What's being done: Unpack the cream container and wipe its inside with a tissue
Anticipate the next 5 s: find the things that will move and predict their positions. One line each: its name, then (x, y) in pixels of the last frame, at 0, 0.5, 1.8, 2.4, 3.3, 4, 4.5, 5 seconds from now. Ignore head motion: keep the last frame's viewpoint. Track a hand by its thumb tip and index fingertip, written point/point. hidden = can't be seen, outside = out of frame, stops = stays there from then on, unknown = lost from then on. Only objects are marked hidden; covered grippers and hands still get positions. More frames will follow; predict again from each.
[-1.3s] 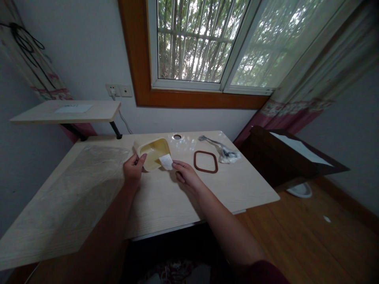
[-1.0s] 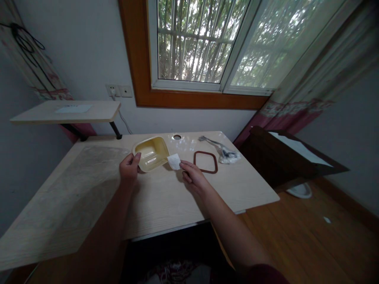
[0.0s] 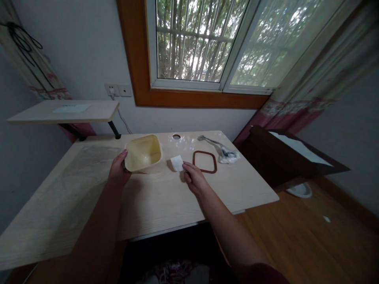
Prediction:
cream plastic container: (143, 154) hidden (155, 154) (155, 153) (161, 149) stops
white folded tissue: (177, 163) (175, 165) hidden (213, 151) stops
large clear plastic bag: (73, 189) (73, 189) (73, 189) (73, 189) (73, 189) (81, 184) (83, 187) (89, 192)
right hand: (183, 165)/(181, 163) (181, 166)/(179, 165) (215, 150)/(214, 147) (203, 154)/(202, 149) (173, 164)/(174, 157) (180, 165)/(183, 168) (177, 167)/(175, 166) (170, 174)/(167, 173)

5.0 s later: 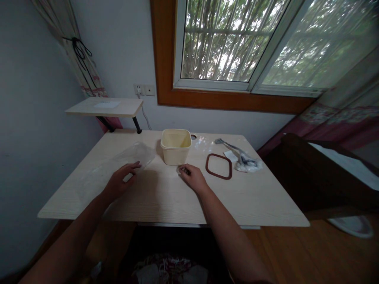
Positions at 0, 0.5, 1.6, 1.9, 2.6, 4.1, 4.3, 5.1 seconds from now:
left hand: (136, 177)/(136, 178) (145, 177)/(151, 175) (159, 170)/(162, 169) (159, 169)/(161, 169) (159, 168)/(160, 168) (157, 168)/(159, 168) (157, 168)/(159, 168) (150, 163)/(155, 156)
right hand: (181, 172)/(178, 170) (177, 174)/(174, 173) (166, 176)/(165, 172) (160, 174)/(160, 171) (165, 172)/(164, 169) (167, 172)/(165, 168) (163, 175)/(162, 168) (163, 173)/(161, 173)

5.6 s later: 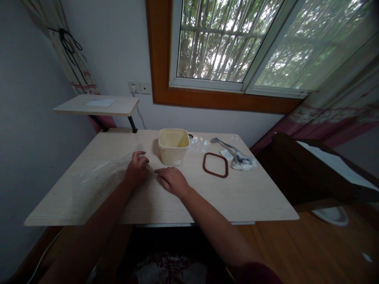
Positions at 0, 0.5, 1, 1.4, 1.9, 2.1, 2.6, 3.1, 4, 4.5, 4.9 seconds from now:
large clear plastic bag: (110, 180) (119, 179) (129, 185) (144, 182) (150, 178) (154, 178) (159, 176) (160, 161) (210, 148) (198, 139) (191, 136)
left hand: (145, 165)/(148, 163) (148, 161)/(149, 159) (164, 175)/(161, 162) (152, 185)/(152, 164) (133, 178)/(135, 178) (134, 177)/(136, 176) (136, 171)/(137, 174) (125, 147)/(126, 146) (173, 140)/(173, 142) unknown
right hand: (159, 179)/(156, 176) (163, 173)/(162, 165) (165, 174)/(161, 166) (171, 172)/(168, 170) (185, 175)/(179, 172) (188, 174)/(183, 170) (190, 172)/(185, 168) (199, 171)/(194, 165) (241, 140)/(243, 140) (225, 127)/(225, 126) (209, 124)/(205, 122)

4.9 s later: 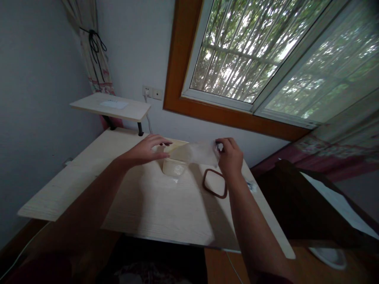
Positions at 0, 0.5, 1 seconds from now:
large clear plastic bag: (198, 153) (188, 148) (180, 146)
left hand: (169, 154)/(172, 145) (172, 151)/(173, 146) (174, 152)/(174, 157)
right hand: (217, 145)/(214, 142) (203, 135)/(201, 135) (188, 142)/(186, 142)

